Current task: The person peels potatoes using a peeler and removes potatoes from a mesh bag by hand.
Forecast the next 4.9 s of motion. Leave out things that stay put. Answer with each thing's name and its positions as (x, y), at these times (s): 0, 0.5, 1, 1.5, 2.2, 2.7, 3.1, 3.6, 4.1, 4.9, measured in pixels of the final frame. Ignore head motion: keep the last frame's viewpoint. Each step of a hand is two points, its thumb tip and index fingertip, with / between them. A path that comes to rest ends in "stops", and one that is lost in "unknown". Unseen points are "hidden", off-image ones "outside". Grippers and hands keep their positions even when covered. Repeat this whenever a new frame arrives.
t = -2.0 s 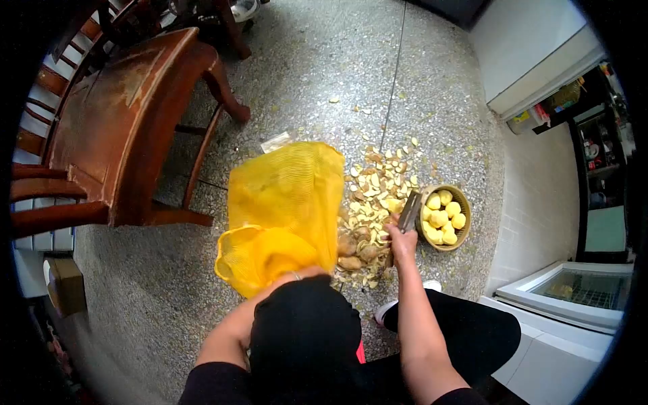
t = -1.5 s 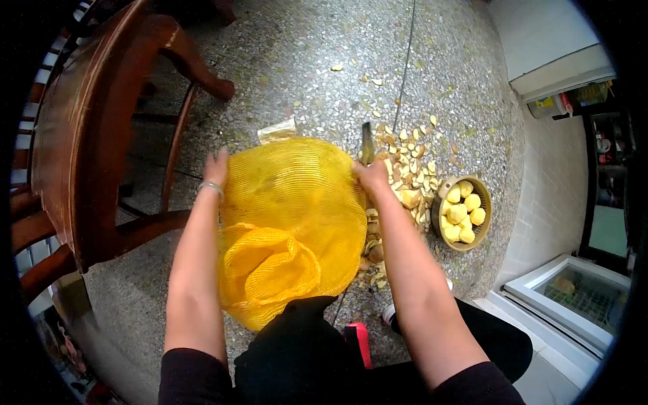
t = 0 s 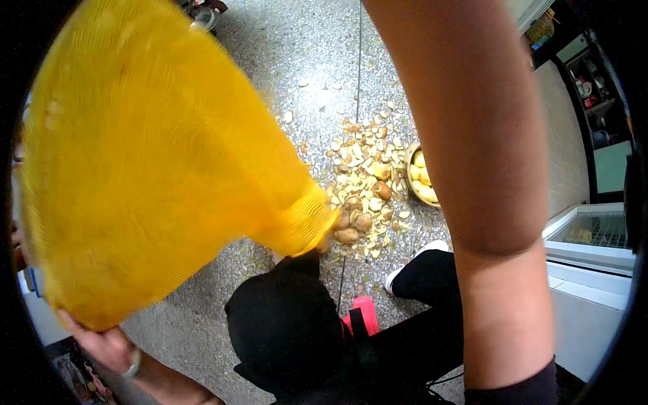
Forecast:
metal peeler with wooden handle: hidden (322, 209) (301, 153) (305, 143) (327, 145) (436, 170) (499, 202) (397, 222) (376, 228) (358, 244)
yellow mesh bag: (152, 167) (225, 228) (212, 198) (213, 181) (224, 178) (233, 199) stops
large round potato: hidden hidden (295, 175) (295, 175) (289, 164) (214, 212) (353, 377) (390, 285) (384, 280) (376, 287)
left hand: (76, 313)/(76, 294) (177, 291)/(160, 278) (247, 189)/(246, 186) (241, 172)/(245, 175) (295, 177)/(294, 165) (180, 185)/(214, 138) (211, 237)/(333, 215) (314, 232)/(364, 223) (325, 232)/(362, 244) (332, 235)/(364, 245)
right hand: outside (318, 228)/(322, 217) (302, 174)/(298, 157) (306, 160)/(301, 143) (323, 164)/(321, 151) (415, 188)/(418, 176) (484, 219)/(475, 208) (412, 253)/(421, 232) (396, 246)/(400, 237) (385, 259)/(392, 245)

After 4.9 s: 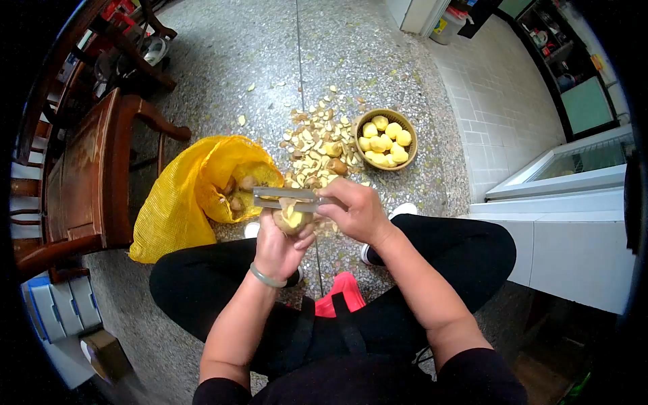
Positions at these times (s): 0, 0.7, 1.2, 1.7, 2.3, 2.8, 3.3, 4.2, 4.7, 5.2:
metal peeler with wooden handle: (294, 199) (291, 192) (307, 185) (330, 175) (289, 193) (314, 169) (315, 166) (296, 182) (296, 188) (306, 162)
large round potato: (292, 218) (292, 208) (292, 210) (299, 211) (303, 220) (305, 204) (278, 203) (281, 202) (303, 213) (281, 201)
left hand: (270, 197)/(299, 200) (296, 210)/(298, 186) (296, 218)/(288, 188) (304, 227)/(285, 191) (300, 216)/(282, 190) (298, 213)/(289, 186) (286, 212)/(283, 183) (273, 211)/(275, 187) (282, 211)/(285, 190) (276, 211)/(282, 185)
right hand: (322, 210)/(325, 195) (324, 205)/(332, 195) (334, 200)/(341, 190) (349, 186)/(355, 179) (325, 203)/(330, 192) (335, 188)/(340, 181) (339, 185)/(344, 177) (325, 196)/(328, 183) (324, 200)/(328, 186) (328, 188)/(329, 178)

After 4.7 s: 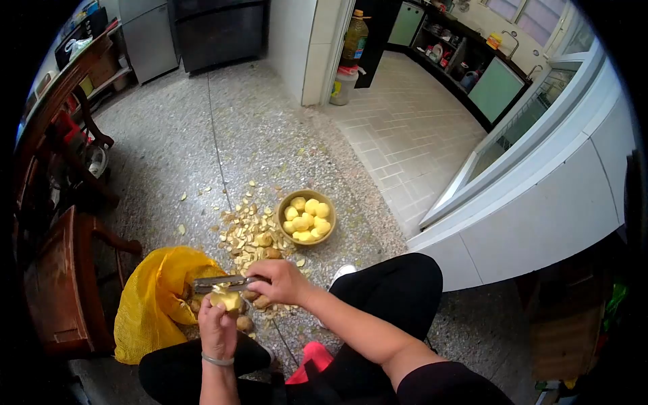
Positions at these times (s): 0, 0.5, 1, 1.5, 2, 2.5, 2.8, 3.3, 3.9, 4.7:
metal peeler with wooden handle: (227, 283) (229, 262) (231, 271) (236, 268) (236, 266) (217, 301) (243, 270) (226, 278) (236, 271) (225, 279)
large round potato: (225, 300) (219, 291) (218, 301) (219, 304) (216, 303) (219, 295) (223, 310) (219, 308) (216, 314) (224, 305)
left hand: (221, 302)/(220, 286) (215, 303)/(216, 283) (211, 308)/(215, 284) (211, 313)/(214, 287) (210, 311)/(213, 287) (209, 305)/(217, 286) (213, 312)/(221, 291) (210, 314)/(216, 290) (205, 318)/(213, 294) (219, 310)/(215, 289)
right hand: (250, 287)/(250, 276) (250, 278)/(250, 270) (254, 281)/(253, 273) (258, 277)/(256, 269) (258, 274)/(261, 266) (246, 296)/(243, 283) (264, 274)/(264, 266) (251, 286)/(253, 277) (256, 278)/(259, 271) (250, 286)/(250, 274)

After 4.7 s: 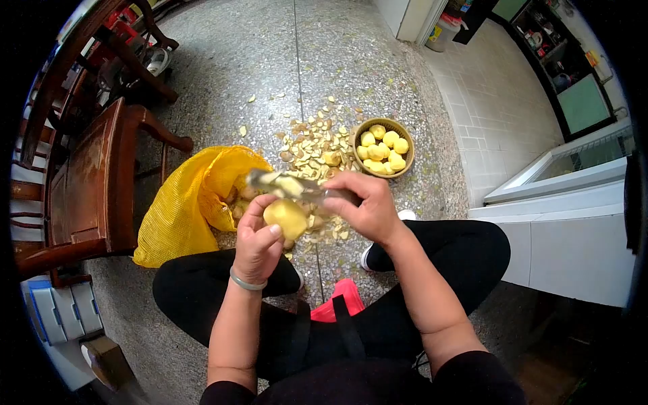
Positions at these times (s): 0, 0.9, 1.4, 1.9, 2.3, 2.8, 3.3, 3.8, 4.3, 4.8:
metal peeler with wooden handle: (296, 188) (324, 158) (301, 173) (279, 206) (273, 211) (312, 177) (308, 176) (307, 182) (290, 194) (287, 202)
large round potato: (286, 220) (302, 206) (282, 203) (275, 214) (274, 207) (275, 225) (283, 219) stops
left hand: (279, 225)/(279, 198) (283, 212)/(292, 185) (268, 210)/(277, 187) (251, 214)/(266, 192) (256, 215)/(271, 190) (251, 237)/(273, 198) (269, 231)/(276, 196) (267, 233)/(275, 194) (268, 213)/(276, 192) (271, 216)/(270, 195)
right hand: (326, 204)/(329, 190) (317, 206)/(313, 183) (317, 198)/(316, 177) (311, 211)/(316, 196) (310, 215)/(312, 198) (331, 196)/(330, 184) (336, 193)/(336, 180) (334, 194)/(333, 181) (319, 211)/(315, 199) (318, 211)/(318, 195)

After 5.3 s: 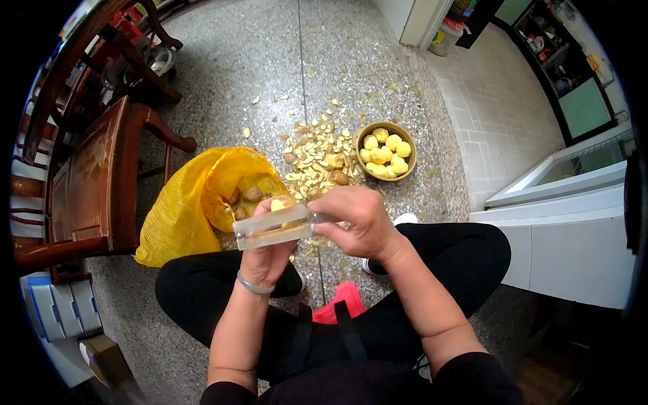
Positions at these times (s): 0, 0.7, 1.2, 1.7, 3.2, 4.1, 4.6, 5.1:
metal peeler with wooden handle: (280, 226) (286, 215) (296, 198) (290, 201) (386, 169) (356, 165) (364, 155) (350, 156)
large round potato: (281, 211) (287, 206) (293, 218) (289, 219) hidden hidden hidden hidden
oval orange-brown potato: hidden hidden hidden hidden (266, 211) (263, 208) (190, 162) (275, 206)
left hand: (267, 220)/(280, 197) (277, 215)/(283, 199) (287, 217)/(282, 195) (285, 218)/(278, 194) (150, 214)/(154, 192) (261, 209)/(257, 201) (153, 164)/(198, 137) (244, 207)/(278, 189)
right hand: (321, 222)/(319, 205) (322, 218)/(322, 201) (328, 208)/(329, 193) (325, 210)/(327, 197) (372, 168)/(369, 171) (344, 178)/(344, 178) (349, 181)/(346, 173) (345, 190)/(344, 186)

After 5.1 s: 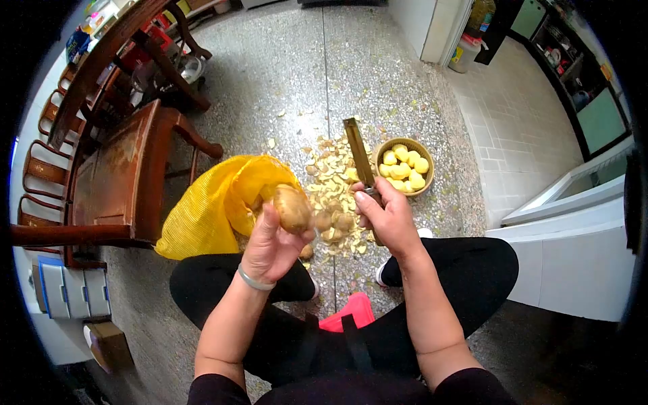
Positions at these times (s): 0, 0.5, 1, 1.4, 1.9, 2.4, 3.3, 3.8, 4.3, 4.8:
metal peeler with wooden handle: (361, 165) (329, 186) (336, 192) (302, 209) (335, 190) (314, 204) (335, 187) (307, 204) (307, 212) (325, 192)
oval orange-brown potato: (292, 209) (297, 208) (304, 223) (300, 208) (304, 221) (303, 217) (306, 220) (311, 224) (302, 220) (308, 220)
left hand: (263, 203)/(295, 191) (275, 196)/(298, 190) (287, 209)/(315, 205) (284, 204)/(304, 196) (288, 210)/(312, 197) (287, 214)/(305, 196) (292, 213)/(311, 199) (304, 217)/(317, 199) (313, 228)/(310, 201) (307, 230)/(307, 200)
right hand: (356, 196)/(356, 193) (334, 203)/(338, 196) (352, 207)/(356, 200) (331, 221)/(333, 206) (352, 205)/(353, 194) (343, 215)/(341, 201) (355, 203)/(357, 194) (341, 212)/(340, 200) (345, 215)/(344, 202) (349, 207)/(352, 195)

